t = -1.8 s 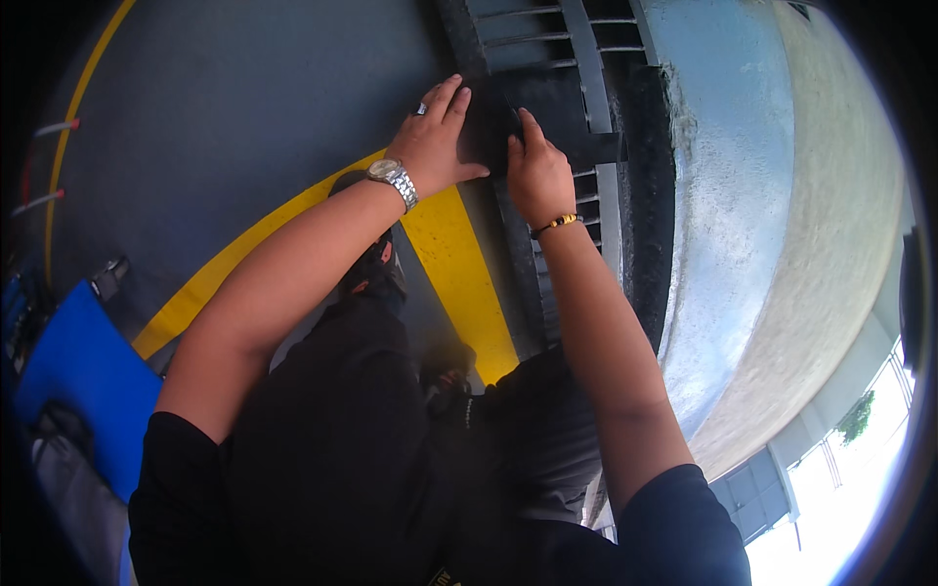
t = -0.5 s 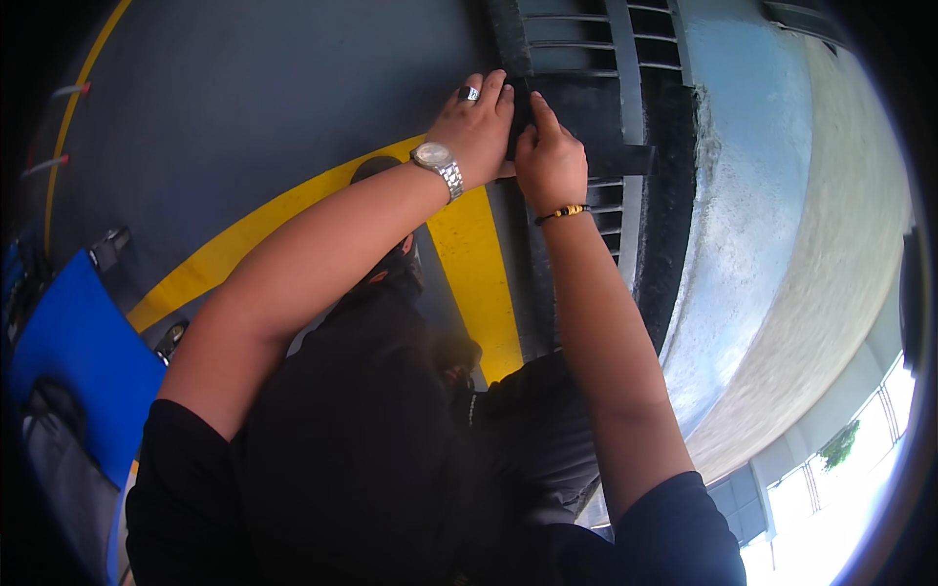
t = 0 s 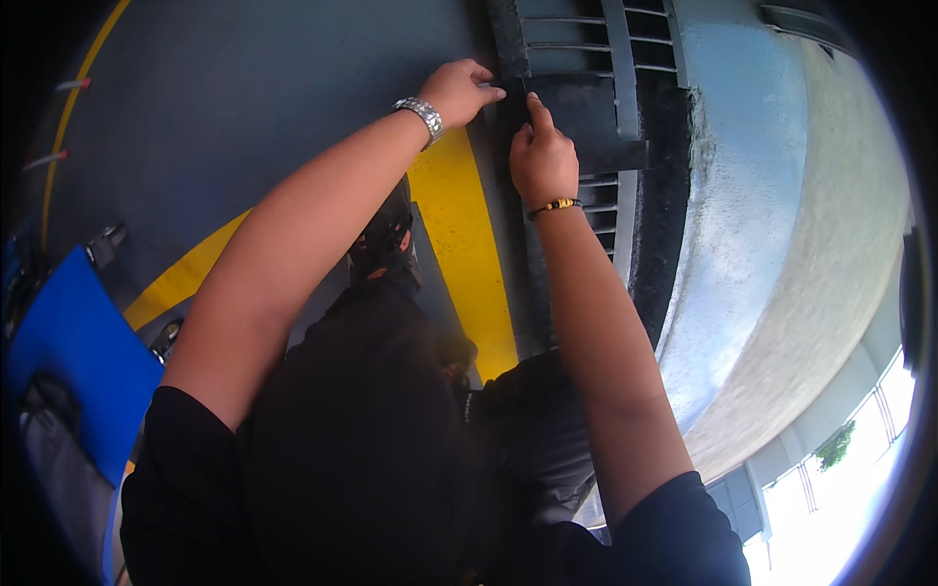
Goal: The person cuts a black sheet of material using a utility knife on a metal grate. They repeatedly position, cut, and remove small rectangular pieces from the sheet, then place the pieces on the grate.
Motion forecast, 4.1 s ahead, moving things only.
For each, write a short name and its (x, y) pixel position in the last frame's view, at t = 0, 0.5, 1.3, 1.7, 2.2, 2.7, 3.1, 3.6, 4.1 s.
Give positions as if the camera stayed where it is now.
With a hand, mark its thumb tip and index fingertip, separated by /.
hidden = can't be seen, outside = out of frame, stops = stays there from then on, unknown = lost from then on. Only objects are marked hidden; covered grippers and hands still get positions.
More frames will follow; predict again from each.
utility knife: (526, 105) (523, 110) (521, 113) (526, 112) (528, 114) (529, 120) (530, 123) (530, 138) (532, 152)
left hand: (505, 98)/(487, 74) (513, 97)/(501, 91) (516, 95)/(498, 90) (517, 93)/(500, 91) (517, 89)/(504, 97) stops
right hand: (527, 128)/(531, 98) (518, 133)/(528, 100) (521, 136)/(527, 109) (526, 135)/(531, 108) (525, 139)/(531, 110) (524, 149)/(531, 118) (526, 157)/(533, 124) (527, 171)/(535, 137) (528, 180)/(535, 151)

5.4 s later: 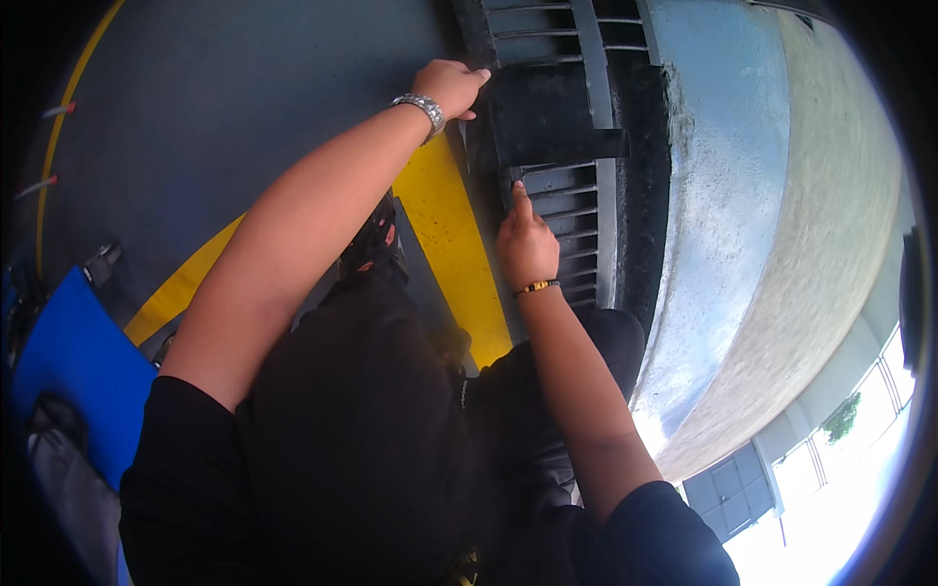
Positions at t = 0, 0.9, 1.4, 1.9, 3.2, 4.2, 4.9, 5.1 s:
black sheet: (542, 114) (558, 101) (557, 101) (555, 100) (553, 100) (552, 108) (547, 113) (548, 115)
utility knife: (514, 185) (509, 99) (505, 101) (505, 101) (502, 101) (509, 120) (513, 147) (514, 153)
right hand: (514, 217)/(517, 186) (508, 114)/(511, 87) (505, 116)/(509, 90) (505, 116)/(510, 89) (504, 124)/(511, 95) (514, 151)/(517, 121) (517, 176)/(520, 145) (518, 181)/(521, 151)

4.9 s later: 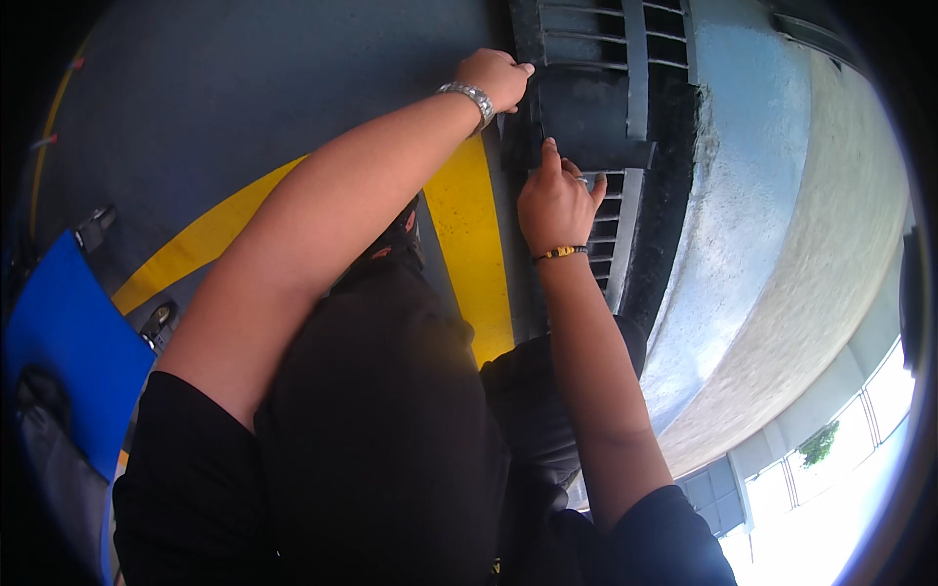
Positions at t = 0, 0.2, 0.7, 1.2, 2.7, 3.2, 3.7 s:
black sheet: (582, 116) (583, 118) (583, 118) (579, 119) (579, 176) (566, 161) (559, 130)
utility knife: (545, 145) (545, 151) (546, 167) (543, 182) (640, 142) (639, 136) (607, 182)
left hand: (532, 69)/(518, 77) (531, 67)/(520, 83) (534, 70)/(518, 78) (533, 69)/(518, 77) (537, 104)/(555, 98) (530, 114)/(524, 93) (532, 97)/(523, 79)
right hand: (546, 175)/(552, 144) (546, 181)/(552, 150) (547, 197)/(552, 166) (543, 215)/(550, 184) (595, 156)/(637, 130) (614, 151)/(661, 128) (586, 177)/(592, 178)

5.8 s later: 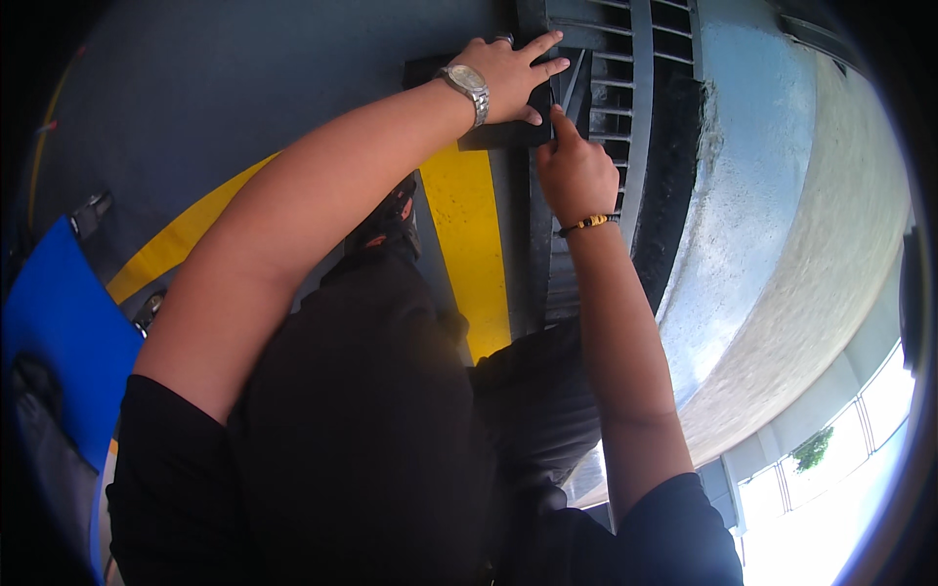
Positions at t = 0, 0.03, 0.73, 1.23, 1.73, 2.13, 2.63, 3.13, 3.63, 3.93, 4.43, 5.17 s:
black sheet: (498, 126) (498, 125) (504, 127) (505, 131) (507, 129) (503, 127) (503, 127) (501, 128) (503, 128) (506, 111) (454, 9) (491, 73)
utility knife: (554, 117) (553, 116) (557, 146) (556, 169) (557, 189) (563, 122) (561, 123) (557, 152) (551, 200) (563, 213) (610, 142) (554, 138)
black offcut strip: hidden hidden hidden hidden hidden hidden hidden hidden (578, 105) (578, 105) (583, 100) (502, 164)
left hand: (531, 112)/(561, 63) (531, 112)/(561, 63) (534, 113)/(562, 62) (536, 115)/(565, 66) (533, 114)/(566, 65) (528, 113)/(565, 60) (530, 110)/(565, 59) (529, 111)/(564, 57) (526, 106)/(569, 54) (500, 79)/(528, 36) (407, 16)/outside (470, 105)/(444, 63)
right hand: (552, 147)/(556, 115) (550, 149)/(555, 116) (551, 172)/(558, 138) (550, 198)/(557, 164) (553, 217)/(561, 180) (556, 143)/(562, 110) (556, 140)/(559, 110) (553, 172)/(557, 141) (549, 226)/(553, 193) (564, 241)/(571, 204) (582, 145)/(611, 132) (548, 166)/(560, 133)

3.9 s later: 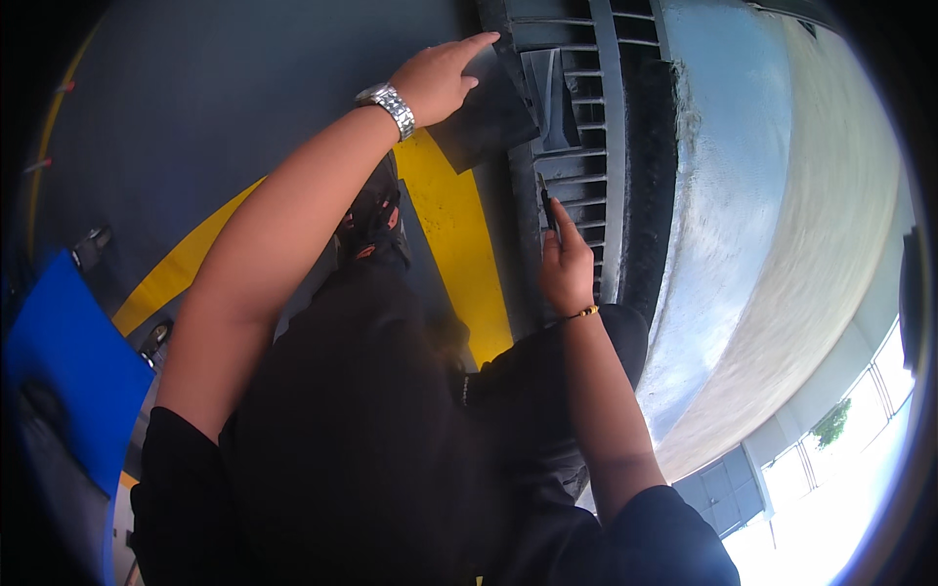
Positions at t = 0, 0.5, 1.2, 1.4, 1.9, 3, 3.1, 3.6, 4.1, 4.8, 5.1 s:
black sheet: (481, 114) (419, 22) (462, 80) (463, 83) (473, 83) (479, 74) stops
utility knife: (548, 208) (585, 132) (530, 135) (534, 113) (531, 110) (520, 112) (515, 111) (513, 115) (515, 123) (523, 141) (530, 118)
black offcut strip: (551, 100) (552, 94) (478, 166) stops
left hand: (471, 84)/(493, 39) (375, 34)/(357, 15) (445, 113)/(417, 76) (445, 117)/(395, 67) (501, 126)/(500, 65) (499, 116)/(502, 61) (497, 116)/(501, 62) unknown
right hand: (552, 236)/(555, 198) (558, 138)/(586, 123) (527, 163)/(535, 129) (535, 141)/(543, 110) (532, 131)/(541, 102) (522, 151)/(526, 108) (520, 152)/(523, 111) (511, 158)/(523, 115) (514, 164)/(523, 120) (520, 191)/(533, 144) (527, 158)/(539, 113)

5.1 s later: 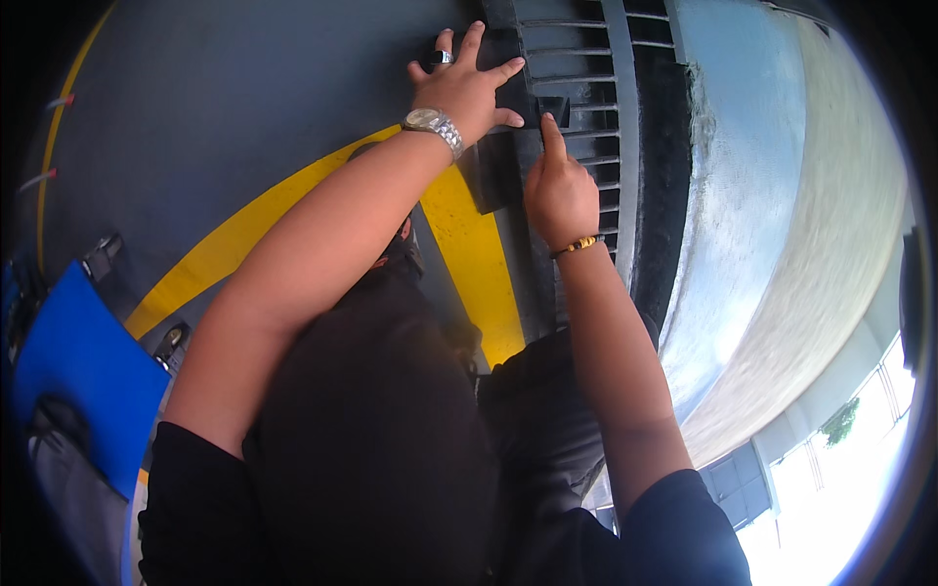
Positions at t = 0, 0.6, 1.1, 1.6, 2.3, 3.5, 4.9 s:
black sheet: (490, 76) (493, 76) (492, 78) (493, 75) (427, 51) (417, 50) (624, 288)
utility knife: (542, 125) (542, 116) (539, 119) (540, 140) (597, 147) (470, 80) (640, 311)
black offcut strip: (492, 174) (492, 174) (492, 174) (492, 174) (492, 174) (354, 128) (355, 121)
small black offcut: hidden hidden hidden (553, 113) (553, 113) (344, 90) hidden
left hand: (513, 118)/(515, 64) (516, 117)/(521, 62) (516, 115)/(521, 62) (517, 116)/(519, 61) (454, 78)/(452, 19) (368, 101)/(370, 93) (295, 33)/(315, 7)
right hand: (539, 166)/(551, 119) (541, 153)/(548, 112) (541, 156)/(546, 114) (537, 183)/(547, 139) (577, 156)/(590, 146) (445, 87)/(479, 98) (630, 311)/(625, 311)

